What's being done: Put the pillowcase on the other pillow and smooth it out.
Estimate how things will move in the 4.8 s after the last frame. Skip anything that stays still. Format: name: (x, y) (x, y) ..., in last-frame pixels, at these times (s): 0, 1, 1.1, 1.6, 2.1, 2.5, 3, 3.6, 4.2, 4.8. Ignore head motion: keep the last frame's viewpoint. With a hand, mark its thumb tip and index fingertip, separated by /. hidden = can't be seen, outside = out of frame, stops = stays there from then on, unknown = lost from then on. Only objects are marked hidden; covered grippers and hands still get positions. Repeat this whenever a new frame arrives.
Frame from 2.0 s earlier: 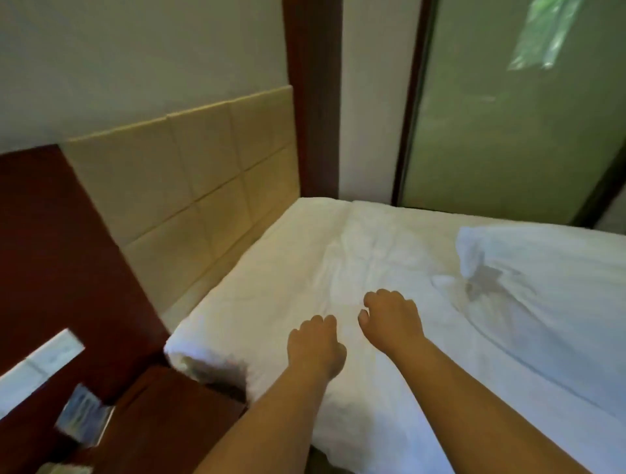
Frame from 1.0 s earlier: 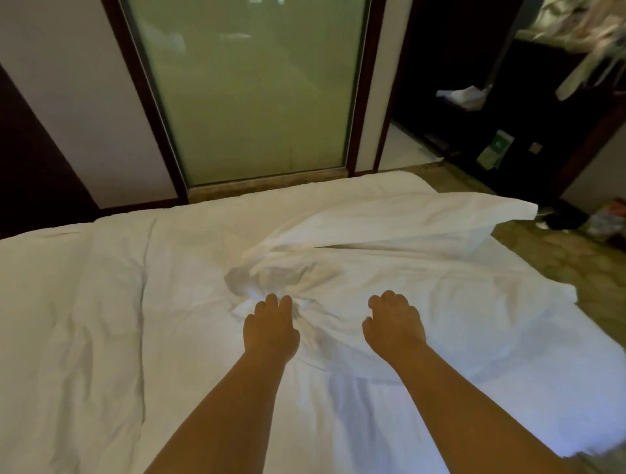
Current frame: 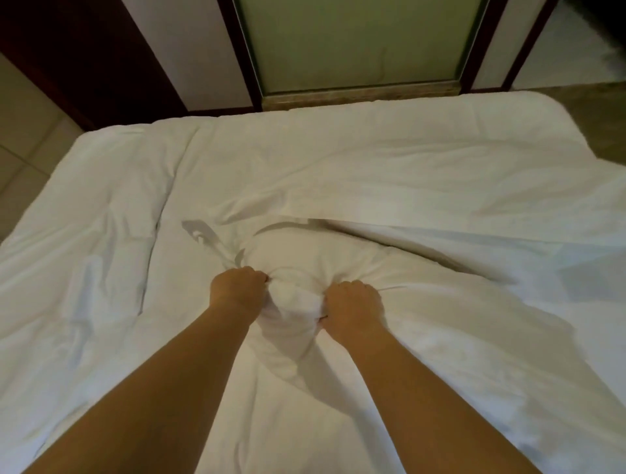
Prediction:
white pillow in wrinkled pillowcase: (430, 342) outside outside outside outside outside outside outside outside outside
right hand: (326, 305)/(331, 296) outside outside outside outside outside outside outside outside outside

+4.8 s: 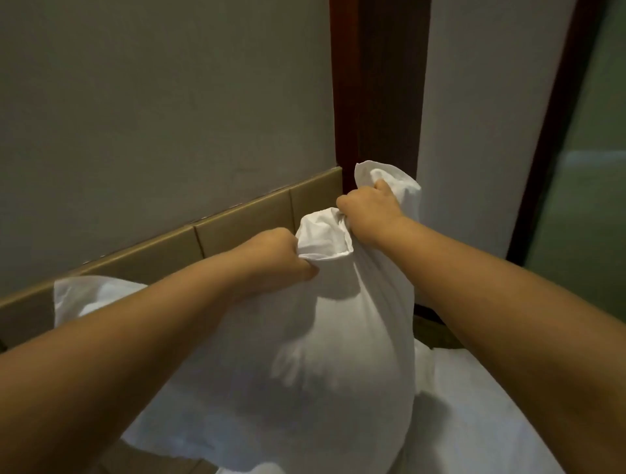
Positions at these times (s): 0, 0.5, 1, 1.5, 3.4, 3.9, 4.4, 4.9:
white pillow in wrinkled pillowcase: (298, 362) (364, 328) (361, 326) (336, 306) (352, 310) (332, 325) stops
left hand: (314, 268)/(300, 274) (376, 263)/(374, 269) (362, 248)/(355, 260) (281, 234)/(283, 216) (319, 249)/(320, 246) (266, 269)/(269, 255) (270, 437)/(265, 433) outside
right hand: (346, 212)/(344, 211) (394, 220)/(391, 220) (368, 245)/(363, 241) (346, 222)/(344, 194) unknown

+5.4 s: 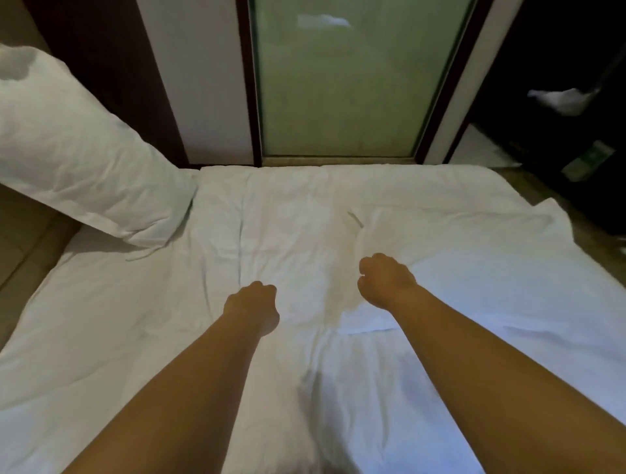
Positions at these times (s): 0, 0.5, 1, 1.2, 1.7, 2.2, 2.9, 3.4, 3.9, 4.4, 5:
white pillow in smooth pillowcase: (479, 269) (479, 269) (479, 269) (474, 258) (484, 283) (465, 388) (416, 391) (411, 385) (432, 393) (580, 361) (520, 398)
left hand: (264, 307)/(269, 297) (400, 305)/(397, 295) (400, 312)/(386, 283) (396, 298)/(387, 279) (421, 336)/(416, 330) outside/(369, 471) (347, 413)/(325, 428) (350, 383)/(325, 406) (365, 377)/(372, 394) (564, 281)/(546, 330) (496, 347)/(498, 372)
right hand: (367, 273)/(365, 269) (484, 286)/(476, 276) (466, 288)/(463, 263) (468, 283)/(463, 274) (479, 314)/(464, 312) (472, 455)/(457, 443) (339, 373)/(332, 373) (351, 378)/(322, 381) (363, 379)/(359, 370) (534, 276)/(531, 274) (481, 313)/(461, 305)

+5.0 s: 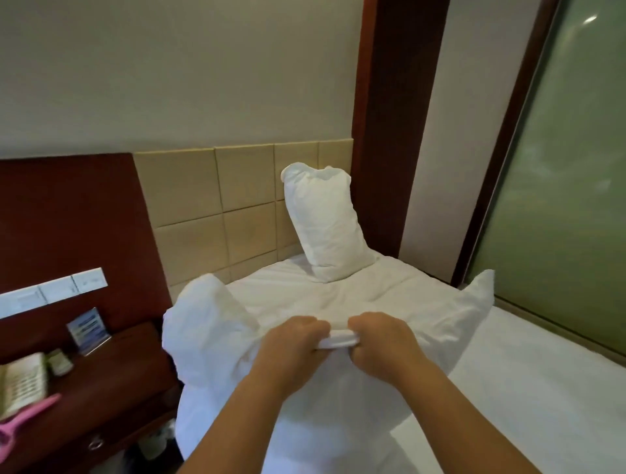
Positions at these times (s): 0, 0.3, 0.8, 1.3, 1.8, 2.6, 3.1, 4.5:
white pillow in smooth pillowcase: (328, 396) (329, 368) (322, 337) (297, 346) (270, 269) (252, 252) (250, 241) (241, 243)
left hand: (335, 348)/(319, 350) (332, 313)/(315, 304) (306, 274)/(288, 280) (275, 276)/(266, 283) (240, 175)/(237, 191) (237, 183)/(233, 196) (228, 180)/(227, 188) (186, 184)/(183, 182)
right hand: (351, 337)/(351, 332) (348, 322)/(353, 312) (330, 275)/(345, 273) (292, 274)/(306, 273) (252, 182)/(272, 185) (248, 186)/(261, 189) (250, 179)/(253, 183) (227, 195)/(226, 194)

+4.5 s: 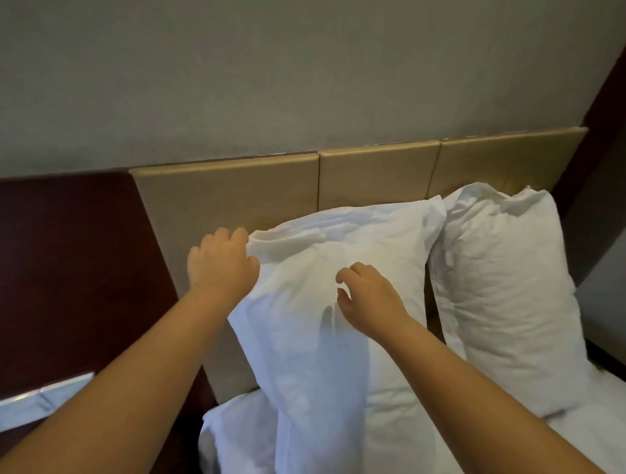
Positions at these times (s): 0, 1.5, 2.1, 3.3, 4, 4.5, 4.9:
white pillow in smooth pillowcase: (342, 347) (354, 351) (354, 351) (354, 351) (343, 329) (344, 329) (325, 338)
left hand: (247, 252)/(243, 240) (222, 275)/(216, 278) outside outside (191, 230)/(179, 245) (195, 232)/(186, 227) (311, 246)/(294, 230)
right hand: (339, 285)/(336, 277) (253, 287)/(249, 283) outside outside/(266, 473) (249, 227)/(246, 222) (230, 224)/(234, 222) (310, 251)/(309, 240)

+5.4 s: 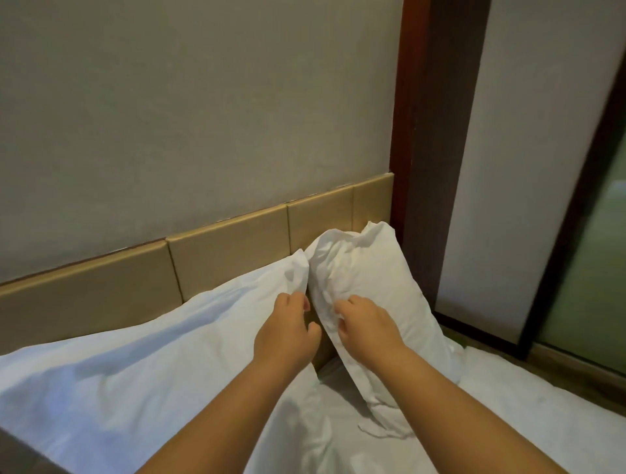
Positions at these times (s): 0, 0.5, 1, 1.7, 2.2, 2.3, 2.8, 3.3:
white pillow in wrinkled pillowcase: (381, 308) (381, 308) (371, 313) (359, 301) stops
left hand: (318, 312)/(310, 299) (311, 252)/(305, 247) (327, 257)/(328, 254) (333, 298)/(334, 283) (353, 394)/(354, 389) (351, 402)/(351, 400) (359, 427)/(359, 420) (371, 420)/(371, 422)
right hand: (336, 312)/(336, 310) (319, 262)/(315, 241) (332, 252)/(333, 250) (348, 302)/(350, 305) (391, 404)/(388, 408) (388, 410)/(387, 415) (389, 449)/(387, 446) (378, 424)/(377, 420)

